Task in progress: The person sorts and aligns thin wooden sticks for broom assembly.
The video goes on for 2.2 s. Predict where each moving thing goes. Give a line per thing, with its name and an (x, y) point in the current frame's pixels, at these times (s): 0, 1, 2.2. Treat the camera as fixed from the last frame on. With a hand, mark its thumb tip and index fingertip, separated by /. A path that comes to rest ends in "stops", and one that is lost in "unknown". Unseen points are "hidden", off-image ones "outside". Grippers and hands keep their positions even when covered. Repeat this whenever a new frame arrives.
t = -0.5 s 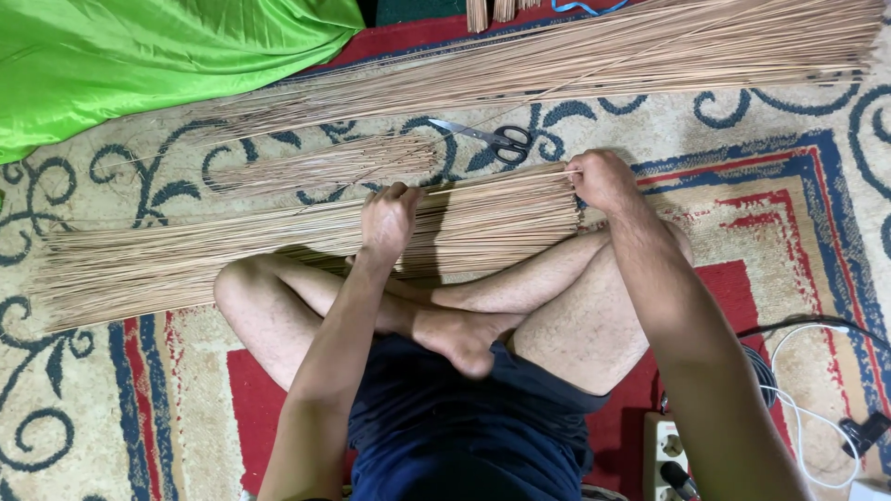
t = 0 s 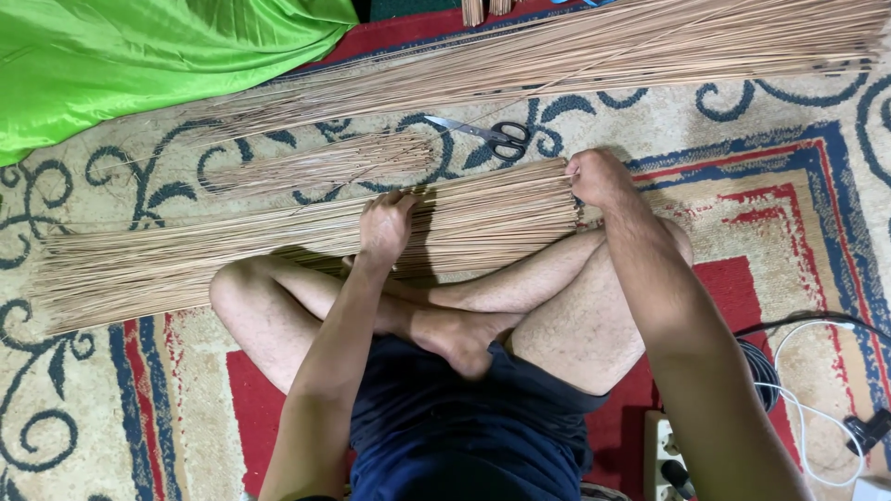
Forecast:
small bunch of thin wooden sticks: (429, 193) (430, 196) (397, 192)
left hand: (411, 206)/(416, 206) (416, 213)/(416, 210) (381, 199)/(387, 202)
right hand: (574, 177)/(565, 176) (579, 186)/(570, 185) (560, 162)/(571, 144)

